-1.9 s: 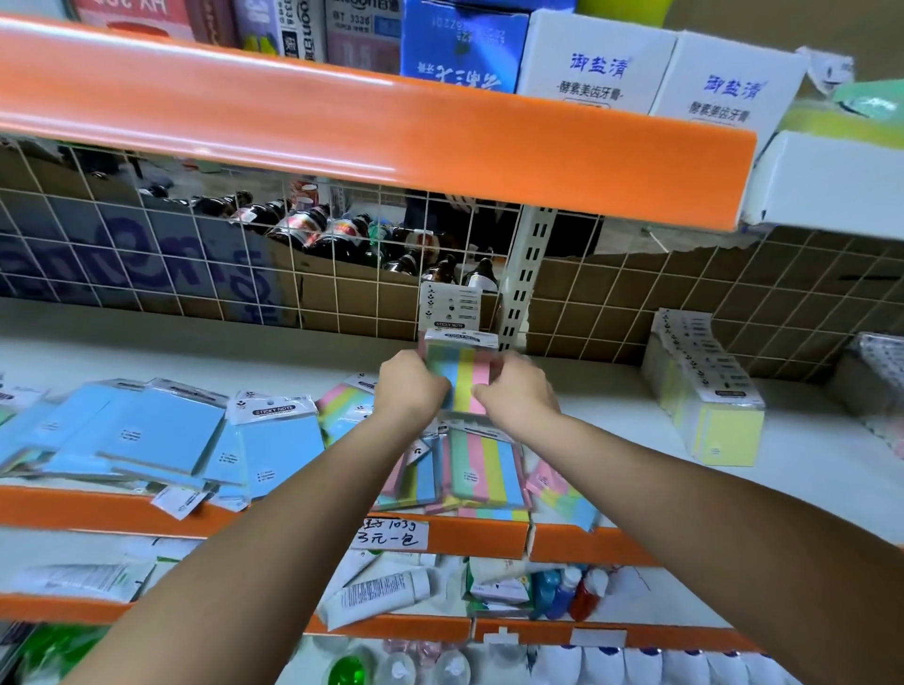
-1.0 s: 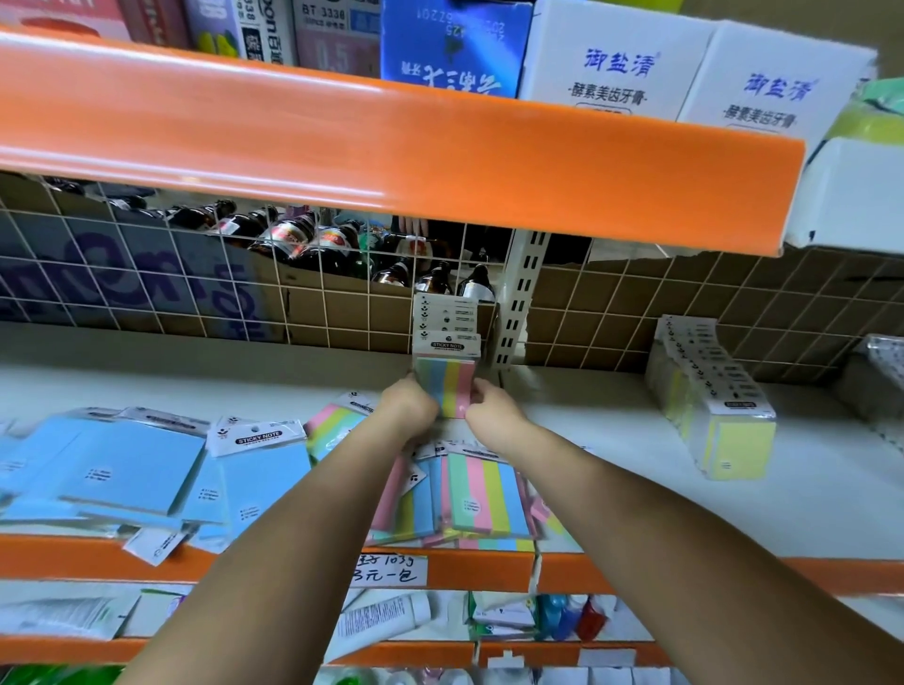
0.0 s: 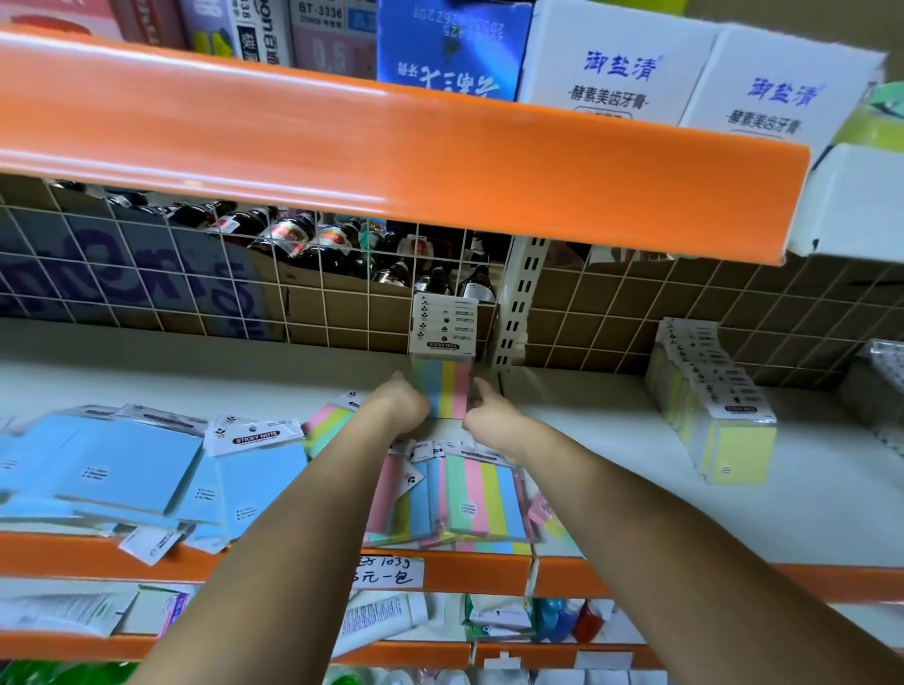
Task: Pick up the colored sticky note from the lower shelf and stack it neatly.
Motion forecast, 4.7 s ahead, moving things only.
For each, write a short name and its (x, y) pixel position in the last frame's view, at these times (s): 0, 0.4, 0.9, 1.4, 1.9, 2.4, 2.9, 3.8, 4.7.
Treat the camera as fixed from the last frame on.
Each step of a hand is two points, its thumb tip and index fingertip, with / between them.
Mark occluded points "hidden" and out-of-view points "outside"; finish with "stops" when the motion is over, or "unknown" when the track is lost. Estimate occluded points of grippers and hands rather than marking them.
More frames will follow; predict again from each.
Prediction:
striped sticky note pack: (480, 494) (480, 494) (486, 501) (482, 459) (451, 386) (448, 385) (444, 385) stops
striped sticky note pack: (329, 425) (329, 425) (329, 425) (329, 425) (329, 425) (329, 425) (329, 425) (329, 425) (350, 420)
left hand: (417, 400)/(394, 373) (421, 398)/(420, 399) (478, 491)/(452, 513) (465, 461)/(452, 472) (443, 405)/(435, 399) (436, 394)/(419, 376) (427, 411)/(429, 421) (415, 393)/(420, 393) (319, 409)/(312, 413)
right hand: (460, 408)/(463, 382) (485, 427)/(487, 432) (480, 490)/(530, 518) (482, 458)/(519, 451) (469, 398)/(471, 371) (461, 417)/(467, 390) (455, 419)/(449, 401) (479, 412)/(469, 397) (365, 426)/(383, 432)

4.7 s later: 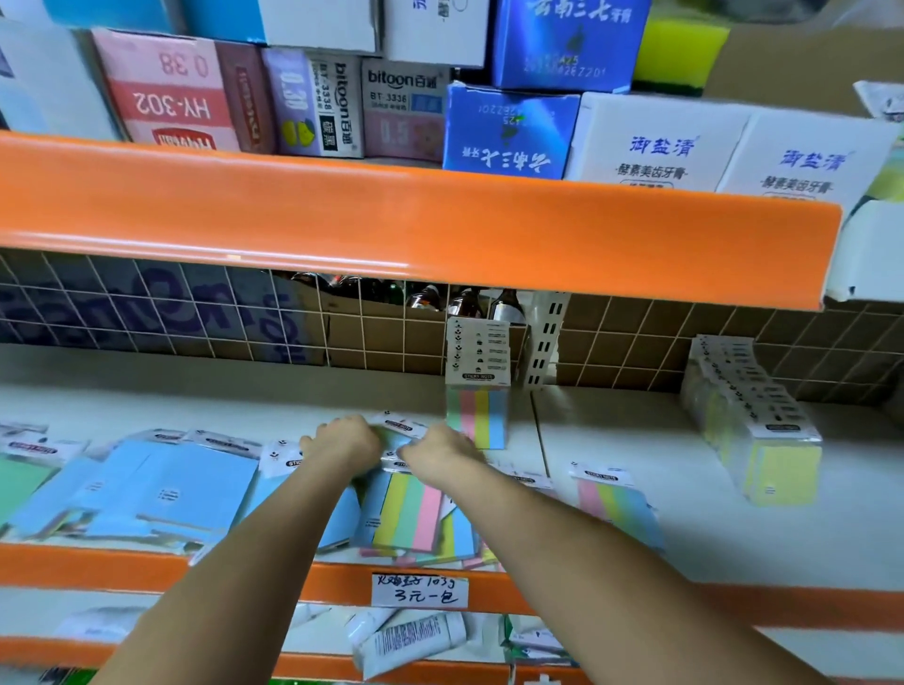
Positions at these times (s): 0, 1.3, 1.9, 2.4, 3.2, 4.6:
striped sticky note pack: (391, 442) (481, 419) (478, 413) (479, 404) (481, 405) hidden
striped sticky note pack: (528, 522) (528, 522) (528, 522) (528, 522) (528, 522) (486, 399)
left hand: (361, 431)/(354, 434) (458, 444)/(444, 406) (447, 433)/(441, 414) (444, 420)/(439, 407) (462, 441)/(455, 438) (466, 392)/(463, 392)
right hand: (406, 447)/(422, 452) (505, 433)/(506, 408) (507, 445)/(519, 411) (493, 434)/(503, 417) (534, 452)/(548, 462) (510, 415)/(506, 406)

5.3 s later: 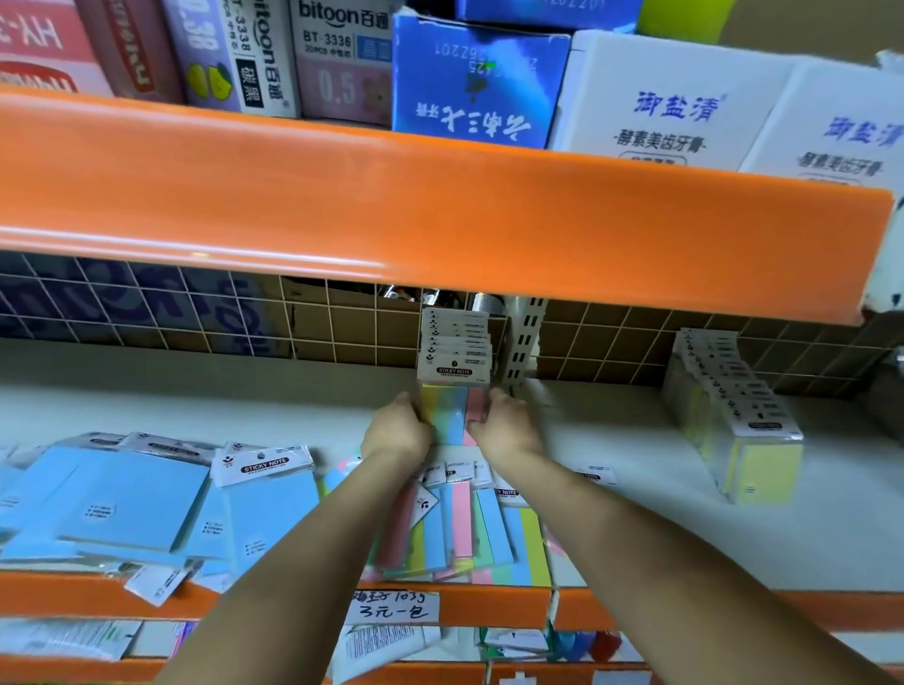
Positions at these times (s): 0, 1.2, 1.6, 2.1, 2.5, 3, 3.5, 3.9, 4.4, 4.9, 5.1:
striped sticky note pack: (476, 523) (476, 523) (477, 532) (493, 521) (508, 444) (455, 415) stops
left hand: (420, 424)/(416, 417) (443, 451)/(434, 432) (475, 497)/(450, 466) (476, 519)/(452, 492) (463, 491)/(443, 488) (430, 452)/(431, 459) (425, 438)/(422, 428) (405, 434)/(408, 431) (410, 441)/(413, 435) (422, 459)/(418, 455) (435, 484)/(410, 453)
right hand: (472, 421)/(481, 405) (502, 473)/(512, 477) (484, 516)/(500, 510) (506, 498)/(520, 496) (518, 421)/(519, 411) (482, 411)/(484, 400) (479, 422)/(479, 406) (476, 449)/(491, 431) (471, 450)/(492, 429) (486, 477)/(498, 478) (467, 522)/(484, 520)

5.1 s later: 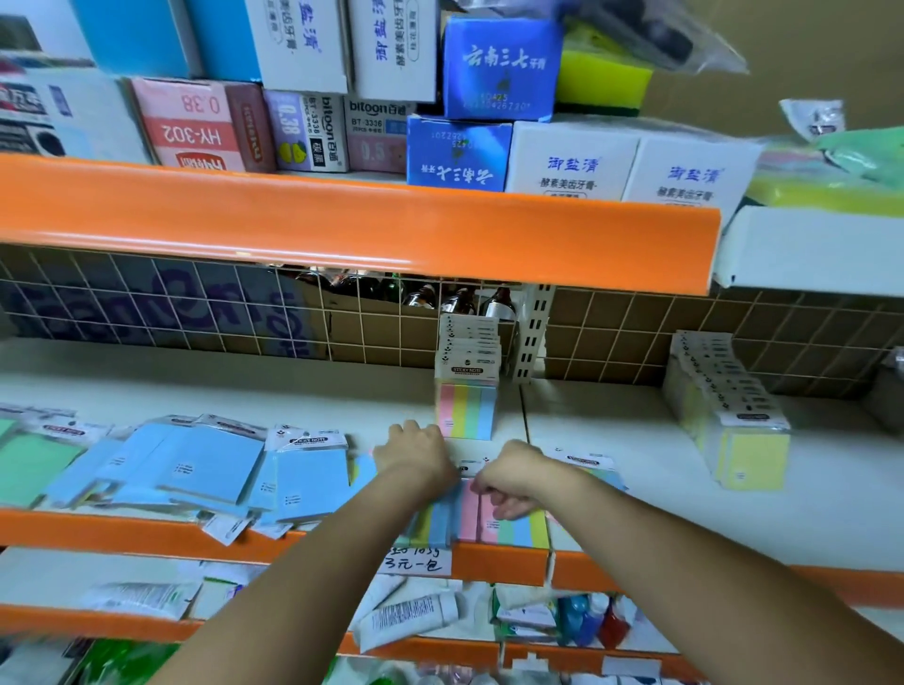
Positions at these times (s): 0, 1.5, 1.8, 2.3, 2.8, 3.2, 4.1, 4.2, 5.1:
striped sticky note pack: (513, 514) (467, 414) (465, 410) (468, 414) (468, 413) (466, 412) (467, 411) (467, 411) hidden
striped sticky note pack: hidden (513, 511) (513, 511) (513, 511) (513, 511) (513, 511) (519, 510) (515, 506) (470, 416)
left hand: (449, 461)/(429, 436) (457, 436)/(454, 433) (445, 427)/(439, 419) (448, 428)/(426, 409) (457, 429)/(437, 417) (445, 424)/(430, 418) (493, 502)/(490, 503) (499, 494)/(492, 499) (451, 418)/(435, 400)
right hand: (477, 494)/(491, 491) (488, 412)/(491, 402) (483, 403)/(488, 403) (491, 426)/(498, 407) (487, 428)/(501, 423) (490, 436)/(499, 427) (524, 495)/(543, 500) (521, 494)/(540, 492) (481, 418)/(505, 403)

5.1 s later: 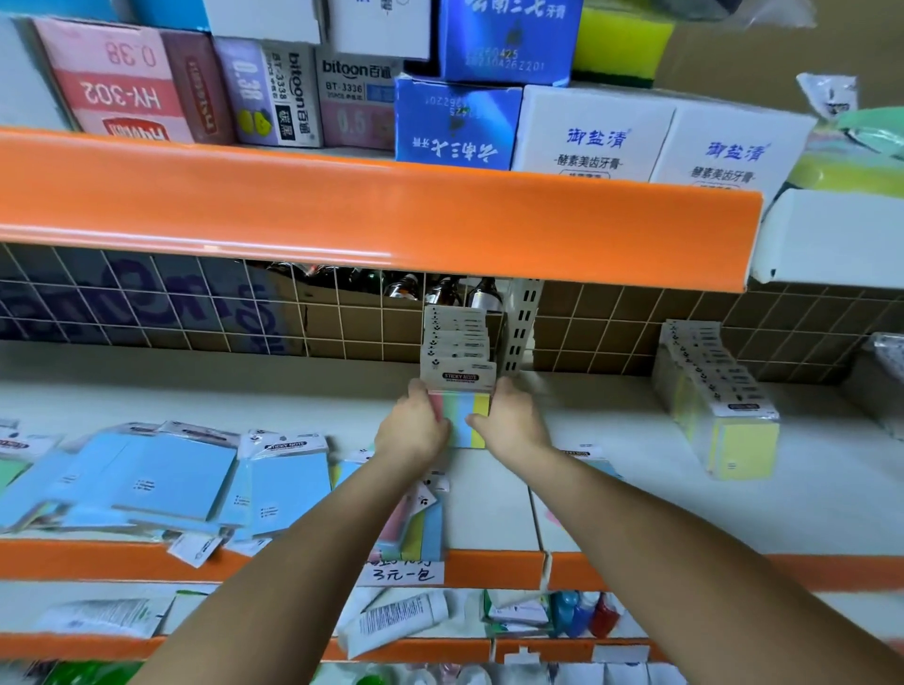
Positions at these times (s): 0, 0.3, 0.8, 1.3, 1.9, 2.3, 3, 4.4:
striped sticky note pack: (597, 470) (597, 470) (597, 470) (597, 470) (593, 493) (585, 491) (471, 412) (463, 420)
left hand: (439, 416)/(422, 398) (426, 421)/(416, 402) (424, 430)/(418, 422) (432, 426)/(409, 408) (566, 488)/(542, 486) (562, 499)/(547, 497) (437, 418)/(434, 406) (441, 420)/(429, 404)
right hand: (471, 415)/(495, 398) (494, 426)/(492, 407) (468, 438)/(486, 427) (486, 431)/(499, 422) (571, 480)/(608, 476) (560, 479)/(600, 473) (494, 424)/(512, 392) (501, 438)/(511, 427)

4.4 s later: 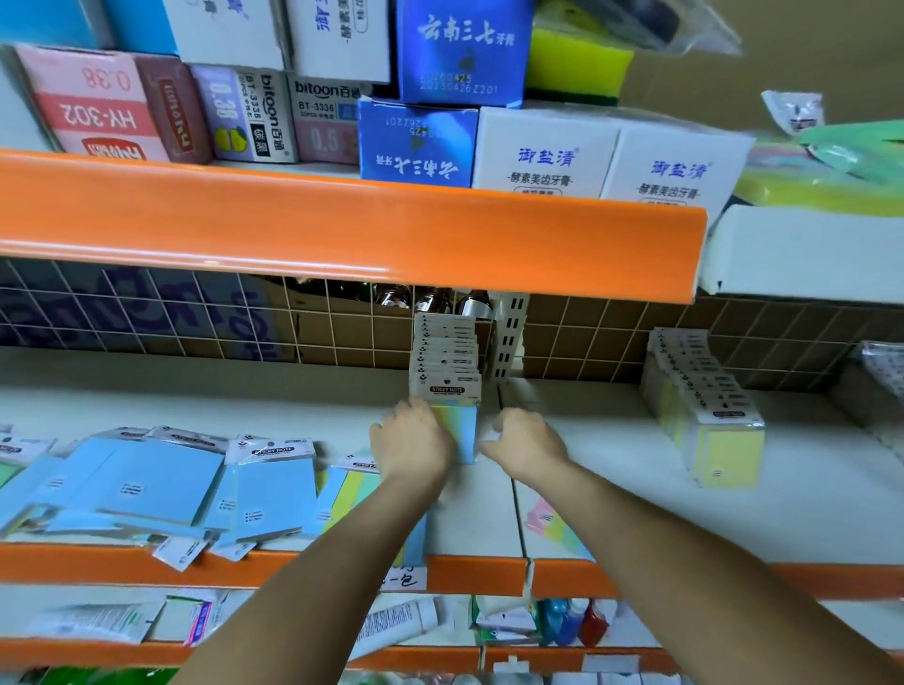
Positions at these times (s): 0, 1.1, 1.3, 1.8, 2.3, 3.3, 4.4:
striped sticky note pack: (559, 523) (565, 502) (531, 473) (452, 428) (436, 431) stops
striped sticky note pack: (411, 541) (411, 541) (411, 541) (411, 541) (411, 541) (411, 541) (462, 471)
left hand: (427, 426)/(416, 410) (542, 513)/(528, 505) (502, 490)/(490, 464) (422, 440)/(422, 427) (412, 440)/(409, 437) (394, 455)/(385, 457) (419, 437)/(412, 478)
right hand: (486, 445)/(498, 434) (557, 493)/(583, 491) (536, 464)/(553, 459) (478, 444)/(487, 411) (464, 442)/(477, 413) (428, 507)/(442, 515) (477, 476)/(488, 473)

